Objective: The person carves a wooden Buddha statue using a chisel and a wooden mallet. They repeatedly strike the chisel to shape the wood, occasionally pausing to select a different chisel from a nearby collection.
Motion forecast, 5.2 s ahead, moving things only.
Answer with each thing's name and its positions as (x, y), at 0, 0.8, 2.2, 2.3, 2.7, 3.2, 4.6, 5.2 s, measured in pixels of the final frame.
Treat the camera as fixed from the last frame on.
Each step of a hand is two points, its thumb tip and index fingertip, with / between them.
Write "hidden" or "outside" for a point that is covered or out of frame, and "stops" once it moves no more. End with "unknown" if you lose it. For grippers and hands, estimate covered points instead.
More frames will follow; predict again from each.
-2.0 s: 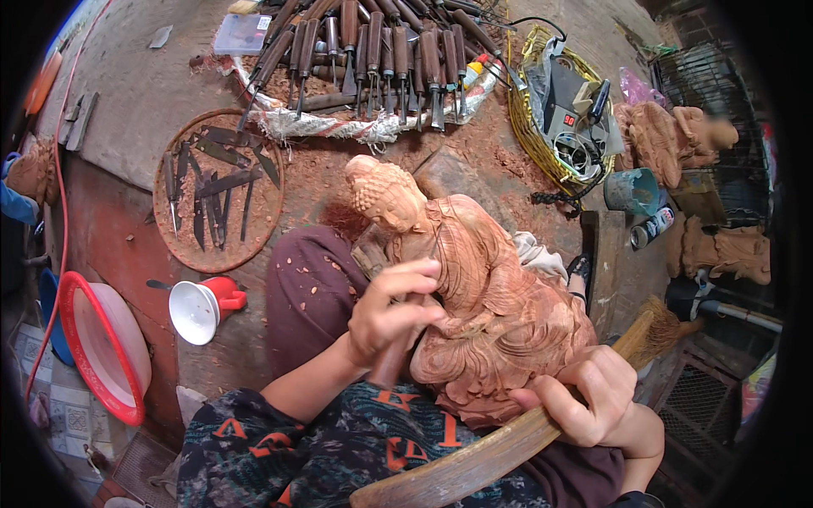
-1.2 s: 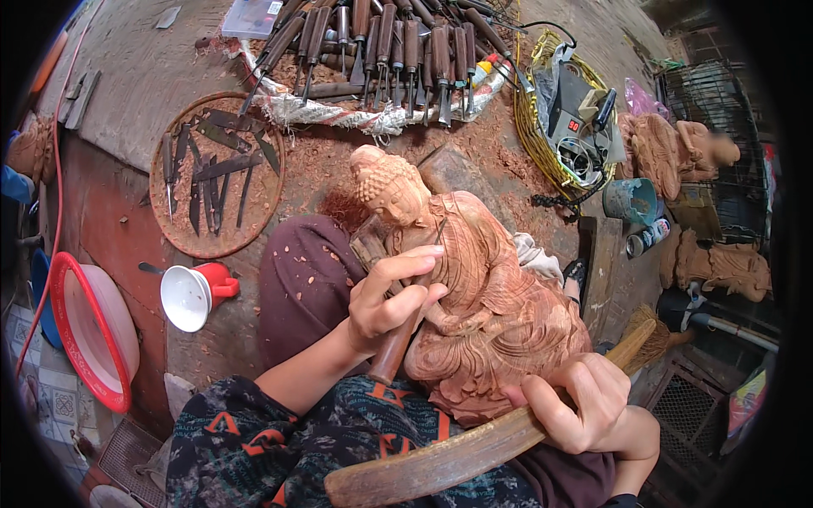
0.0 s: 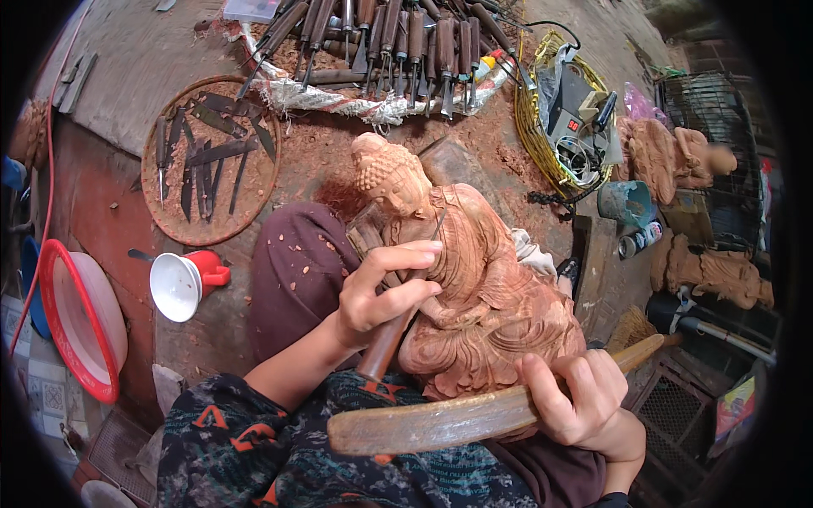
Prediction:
thin wood-handled chisel: (401, 309) (528, 285) (494, 284) (492, 282) (493, 281) (485, 277) (494, 289) (479, 285)
flat wooden mallet with holes: (495, 411) (595, 417) (578, 407) (578, 399) (568, 399) (557, 374) (588, 404) (574, 404)
left hand: (434, 284)/(430, 284) (569, 331)/(582, 321) (543, 365)/(531, 336) (539, 347)/(529, 331) (542, 358)/(525, 325) (525, 353)/(513, 334) (530, 369)/(521, 352) (528, 357)/(493, 342)
right hand: (533, 374)/(526, 360) (578, 354)/(625, 338) (560, 348)/(595, 334) (561, 344)/(596, 328) (563, 338)/(592, 328) (583, 337)/(584, 333) (580, 334)/(602, 335) (572, 336)/(587, 337)

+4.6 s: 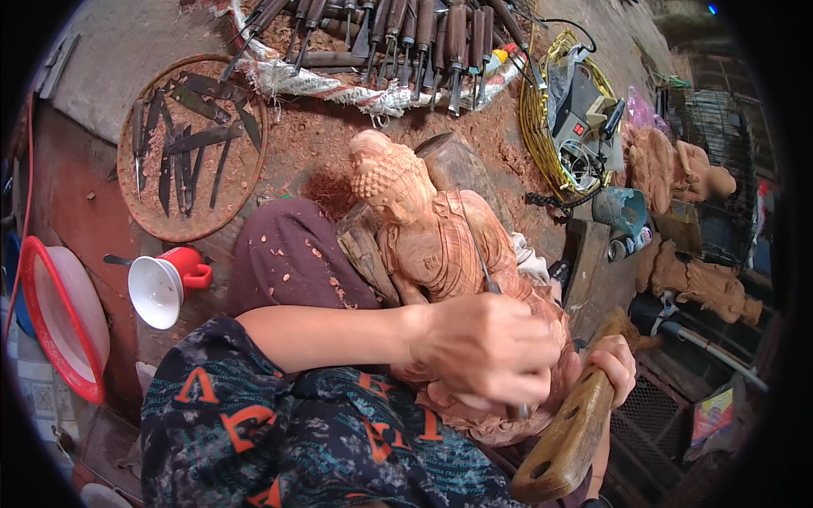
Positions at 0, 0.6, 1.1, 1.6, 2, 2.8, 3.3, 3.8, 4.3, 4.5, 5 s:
thin wood-handled chisel: (495, 305) (479, 298) (481, 298) (472, 297) (474, 298) (490, 295) (478, 295) (471, 282) (469, 319) (468, 318) (466, 310)
flat wooden mallet with holes: (578, 419) (565, 419) (548, 416) (554, 425) (551, 426) (556, 416) (554, 414) (550, 409) (581, 376) (589, 359) (601, 340)
left hand: (527, 388)/(520, 371) (524, 372)/(491, 358) (516, 364)/(495, 355) (516, 370)/(486, 357) (521, 371)/(488, 358) (533, 360)/(508, 348) (527, 369)/(499, 356) (515, 350)/(493, 338) (501, 387)/(488, 377) (504, 385)/(486, 376) (510, 380)/(492, 370)
right hand: (575, 349)/(597, 354) (566, 351)/(583, 357) (571, 357)/(579, 367) (569, 359)/(580, 370) (571, 358)/(578, 375) (575, 353)/(584, 358) (572, 350)/(586, 355) (581, 352)/(583, 361) (572, 333)/(595, 324) (565, 328)/(594, 317) (560, 329)/(586, 314)

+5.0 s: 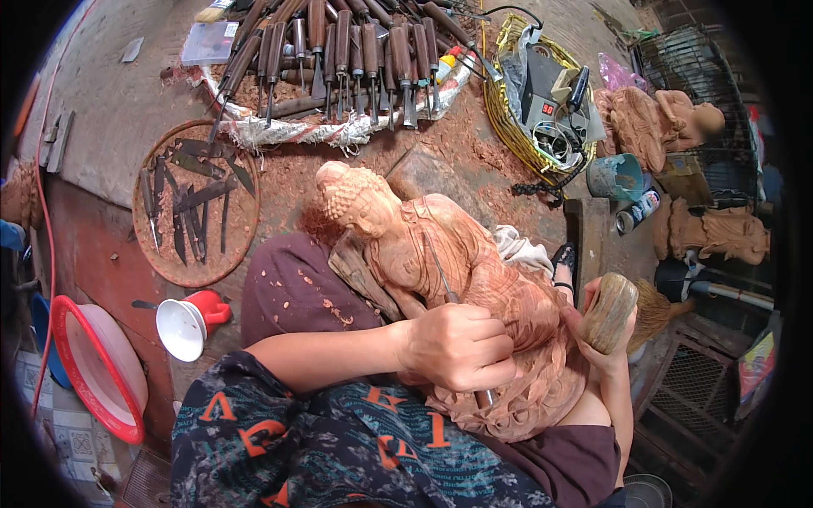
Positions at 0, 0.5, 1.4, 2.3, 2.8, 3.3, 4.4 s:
thin wood-handled chisel: (456, 309) (449, 308) (300, 21) stops
flat wooden mallet with holes: (608, 314) (600, 303) (569, 288) (558, 282) (562, 277) (569, 273) (572, 270)
left hand: (511, 369)/(488, 362) (495, 329)/(507, 320) (325, 43)/(329, 35) (405, 98)/(406, 83) (289, 81)/(288, 76) (275, 113)/(267, 103) (255, 97)/(252, 79)
right hand: (564, 311)/(586, 291) (558, 312)/(582, 283) (554, 310)/(574, 281) (552, 303)/(571, 279) (553, 307)/(571, 278) (558, 302)/(574, 277) (554, 300)/(577, 267)

